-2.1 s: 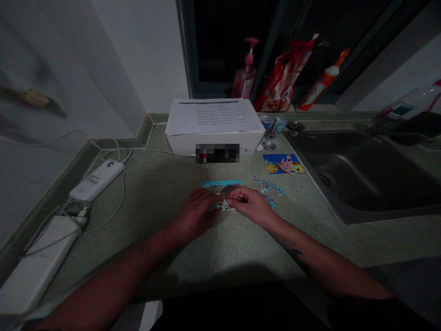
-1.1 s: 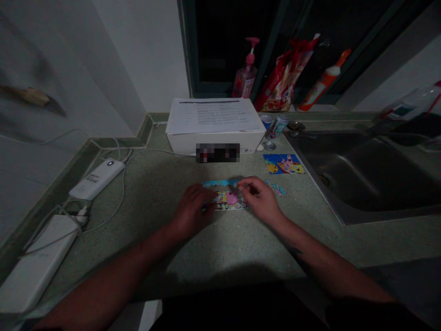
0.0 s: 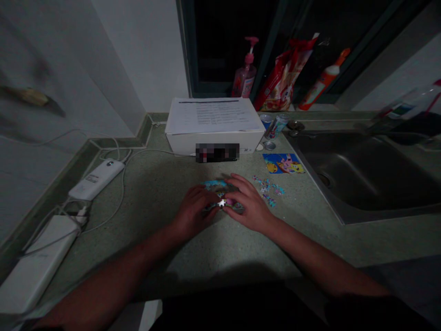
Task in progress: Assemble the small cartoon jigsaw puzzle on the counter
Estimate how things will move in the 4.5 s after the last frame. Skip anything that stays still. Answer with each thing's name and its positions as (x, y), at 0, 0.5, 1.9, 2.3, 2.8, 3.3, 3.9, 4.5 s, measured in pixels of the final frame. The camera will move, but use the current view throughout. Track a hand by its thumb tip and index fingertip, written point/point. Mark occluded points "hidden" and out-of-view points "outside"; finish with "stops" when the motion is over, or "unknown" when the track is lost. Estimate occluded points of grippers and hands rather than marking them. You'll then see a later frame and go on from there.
small white patterned puzzle piece: (222, 202) (234, 190) (230, 201) (224, 206) (223, 207) (225, 204) (242, 188) (240, 193)
right hand: (225, 206)/(222, 199) (238, 194)/(235, 189) (232, 204)/(230, 198) (224, 212)/(222, 206) (227, 211)/(219, 203) (229, 206)/(226, 201) (244, 192)/(242, 186) (242, 195)/(239, 190)

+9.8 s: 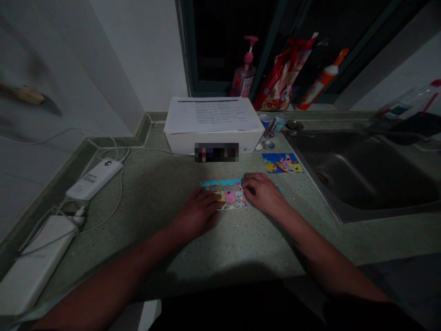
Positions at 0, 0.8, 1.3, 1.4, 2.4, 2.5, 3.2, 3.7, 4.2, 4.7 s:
small white and pink puzzle piece: hidden hidden (262, 189) (263, 190) (231, 197) (229, 200) (247, 182) (242, 191) stops
right hand: (247, 188)/(242, 188) (278, 176)/(274, 177) (267, 189)/(261, 189) (268, 190)/(262, 189) (233, 199)/(231, 196) (230, 202)/(230, 199) (245, 183)/(249, 183) (244, 194)/(246, 193) (244, 200)/(244, 200) (243, 198)/(243, 199)

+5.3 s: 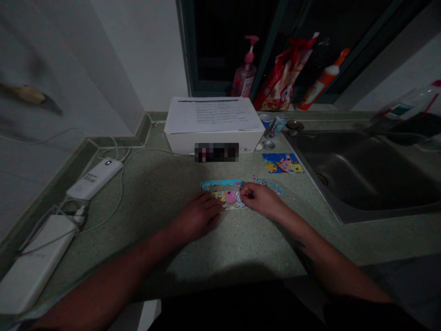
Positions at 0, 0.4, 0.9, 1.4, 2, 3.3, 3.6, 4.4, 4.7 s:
left hand: (220, 214)/(224, 213) (220, 214)/(225, 213) (220, 215)/(225, 213) (220, 214)/(224, 213) (220, 214)/(225, 213) (202, 193)/(198, 178) (202, 194)/(200, 180) (204, 196)/(204, 185) (204, 195)/(203, 185)
right hand: (244, 198)/(242, 198) (241, 199)/(239, 196) (241, 199)/(239, 197) (241, 199)/(237, 196) (243, 197)/(240, 200) (265, 182)/(261, 180) (261, 184)/(260, 183) stops

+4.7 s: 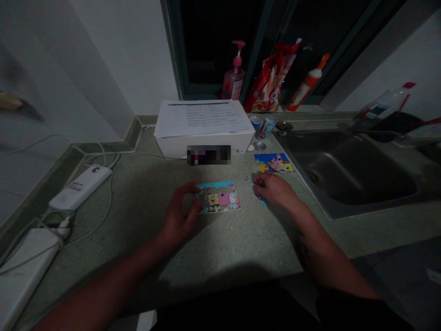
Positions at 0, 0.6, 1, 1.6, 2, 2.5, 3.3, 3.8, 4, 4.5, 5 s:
small turquoise puzzle piece: hidden (253, 188) (253, 188) (237, 192) (218, 214) (219, 213) (218, 211) (218, 212) (217, 212) (217, 216) (217, 218)
left hand: (196, 199)/(196, 189) (196, 200)/(197, 191) (196, 200)/(197, 191) (202, 202)/(205, 197) (215, 216)/(218, 212) (215, 216)/(218, 215) (211, 211)/(214, 210) (210, 212)/(215, 213) stops
right hand: (256, 185)/(254, 184) (256, 187)/(254, 186) (257, 188)/(254, 188) (239, 194)/(239, 193) (220, 215)/(223, 212) (220, 217)/(225, 212) (222, 212)/(222, 212) (219, 216)/(222, 217) (219, 217)/(219, 210) (218, 222)/(215, 213) (217, 225)/(215, 211)

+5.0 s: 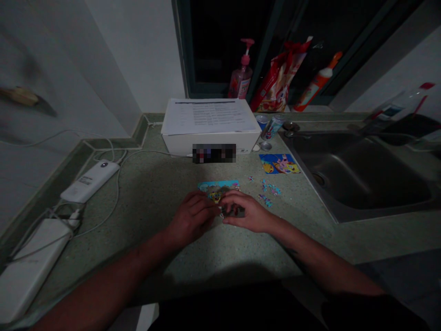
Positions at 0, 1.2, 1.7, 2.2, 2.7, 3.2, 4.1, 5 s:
small turquoise puzzle piece: (221, 216) (222, 217) (236, 187) stops
right hand: (221, 223)/(220, 209) (223, 224)/(218, 212) (236, 192)/(234, 185) (235, 191)/(232, 184) (234, 191)/(231, 186) (235, 190)/(231, 184) (235, 190)/(232, 186) (236, 188)/(233, 190)

